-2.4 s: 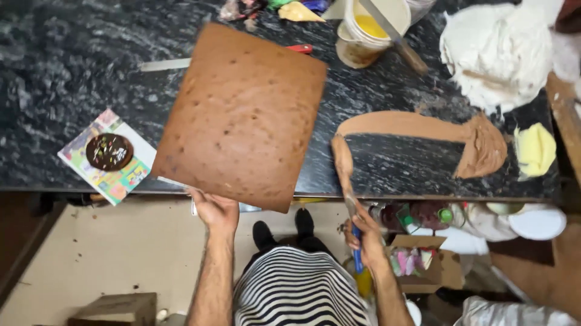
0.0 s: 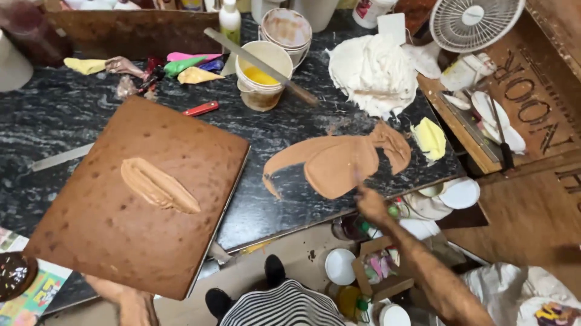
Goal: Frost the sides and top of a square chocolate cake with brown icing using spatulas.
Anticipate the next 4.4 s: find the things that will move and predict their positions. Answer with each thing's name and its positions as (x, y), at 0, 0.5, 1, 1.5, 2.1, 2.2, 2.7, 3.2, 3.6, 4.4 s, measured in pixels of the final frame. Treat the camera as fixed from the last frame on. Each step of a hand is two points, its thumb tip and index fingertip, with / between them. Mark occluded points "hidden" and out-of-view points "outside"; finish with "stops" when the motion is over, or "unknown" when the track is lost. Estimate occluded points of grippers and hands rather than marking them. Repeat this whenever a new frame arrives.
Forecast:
blue-handled icing spatula: (359, 181) (382, 178) (325, 208) (335, 206) (364, 180) (316, 193) (301, 213) (330, 198) (333, 211) (390, 185)
right hand: (359, 202)/(357, 187) (383, 196)/(380, 186) (371, 195)/(369, 182) (351, 222)/(343, 210) (361, 199)/(358, 176) (330, 211)/(325, 192) (339, 216)/(339, 210) (340, 221)/(333, 199) (355, 233)/(347, 218) (386, 201)/(389, 187)

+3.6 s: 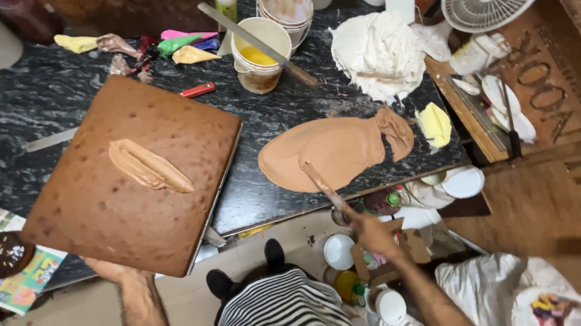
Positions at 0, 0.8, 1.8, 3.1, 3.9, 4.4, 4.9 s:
square chocolate cake on tray: (136, 177) (135, 175) (139, 174) (144, 164) (155, 168) (139, 170) (138, 171)
blue-handled icing spatula: (333, 197) (394, 173) (291, 198) (289, 208) (197, 200) (399, 165) (350, 166)
left hand: (80, 245)/(96, 209) (87, 240)/(97, 212) (76, 237)/(96, 203) (77, 229)/(100, 200) (83, 237)/(113, 212) (80, 232)/(102, 200) (80, 245)/(100, 216)
right hand: (355, 220)/(347, 204) (389, 189)/(393, 176) (306, 205)/(306, 198) (298, 226)/(300, 206) (215, 217)/(198, 196) (398, 183)/(402, 166) (354, 180)/(359, 165)

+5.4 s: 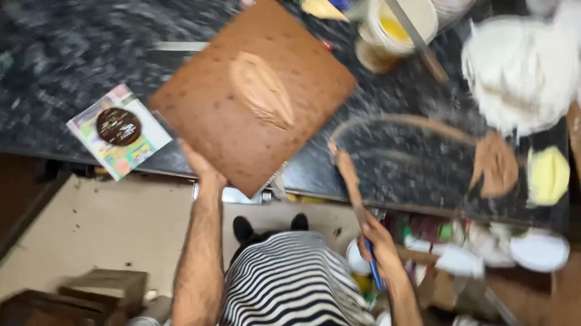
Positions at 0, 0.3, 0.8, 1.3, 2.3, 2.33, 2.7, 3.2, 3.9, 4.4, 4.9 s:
square chocolate cake on tray: (254, 95) (259, 95) (251, 101) (253, 101) (234, 98) (234, 99) (229, 102) (237, 120) (251, 99) (247, 97) (239, 103)
blue-handled icing spatula: (358, 206) (359, 118) (295, 104) (297, 110) (317, 123) (312, 125) (330, 145) (309, 137) (274, 162) (277, 171) (343, 142)
left hand: (179, 139)/(201, 122) (185, 142)/(207, 129) (183, 146)/(211, 135) (188, 149)/(213, 134) (194, 162)/(231, 151) (194, 163)/(232, 151) (213, 179)/(248, 163) (155, 168)/(194, 147) (185, 148)/(211, 133) (199, 165)/(223, 144) (174, 175)/(213, 153)
right hand: (363, 221)/(361, 205) (362, 160)/(362, 135) (320, 132)/(304, 112) (317, 141)/(304, 120) (330, 151)/(322, 131) (327, 155)/(319, 139) (351, 173)/(329, 148) (324, 163)/(319, 146) (296, 184)/(284, 161) (307, 198)/(293, 176) (358, 173)/(355, 150)

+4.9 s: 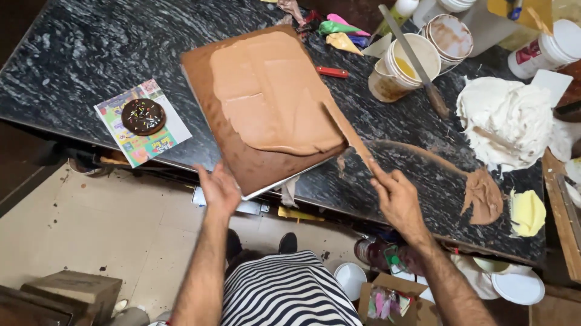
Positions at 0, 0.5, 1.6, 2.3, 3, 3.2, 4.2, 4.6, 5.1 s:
square chocolate cake on tray: (265, 107) (261, 109) (263, 121) (272, 120) (274, 116) (274, 115) (272, 117) (276, 112) (278, 111)
blue-handled icing spatula: (361, 151) (355, 162) (362, 144) (359, 128) (369, 133) (360, 121) (362, 126) (295, 186) (386, 142)
left hand: (195, 164)/(232, 151) (216, 152)/(240, 139) (183, 165)/(219, 152) (207, 157)/(232, 143) (211, 154)/(231, 140) (211, 154)/(230, 141) (211, 156)/(231, 142) (218, 165)/(237, 150) (212, 180)/(246, 168)
right hand: (372, 181)/(372, 160) (358, 189)/(346, 167) (370, 169)/(370, 149) (364, 157)/(358, 135) (370, 157)/(364, 133) (365, 143)/(363, 123) (368, 150)/(365, 130) (315, 212)/(303, 190) (390, 173)/(388, 152)

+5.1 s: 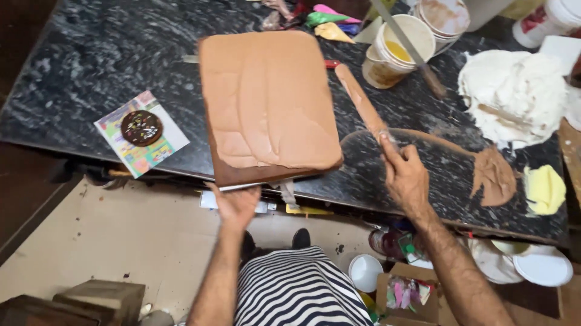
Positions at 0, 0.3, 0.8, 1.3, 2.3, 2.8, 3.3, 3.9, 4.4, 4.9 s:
blue-handled icing spatula: (377, 127) (359, 142) (326, 174) (318, 150) (368, 133) (315, 147) (333, 134) (300, 182) (375, 84) (287, 163)
left hand: (210, 181)/(244, 167) (218, 149)/(243, 137) (223, 155)/(242, 142) (227, 158)/(245, 144) (187, 167)/(215, 152) (200, 155)/(223, 138) (216, 149)/(238, 132) (216, 151)/(236, 133) (212, 147)/(233, 131) (236, 169)/(261, 152)
right hand: (384, 158)/(380, 137) (371, 170)/(370, 151) (336, 196)/(322, 175) (335, 172)/(328, 152) (378, 160)/(377, 139) (335, 170)/(324, 151) (347, 162)/(333, 141) (321, 205)/(299, 184) (377, 107)/(374, 88) (313, 183)/(299, 163)

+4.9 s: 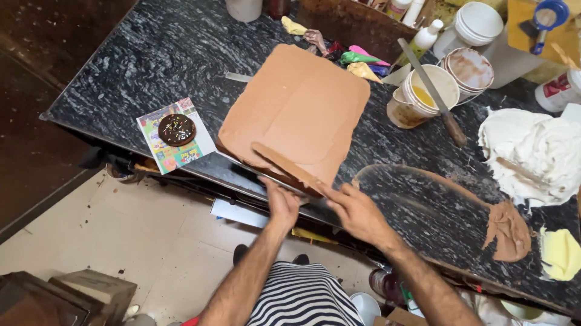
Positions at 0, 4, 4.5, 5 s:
square chocolate cake on tray: (295, 118) hidden (284, 116) (281, 118)
blue-handled icing spatula: (310, 180) (423, 250) (374, 213) (410, 229)
right hand: (332, 203)/(321, 183) (435, 277)/(426, 277) (376, 240)/(390, 228) (394, 258)/(409, 240)

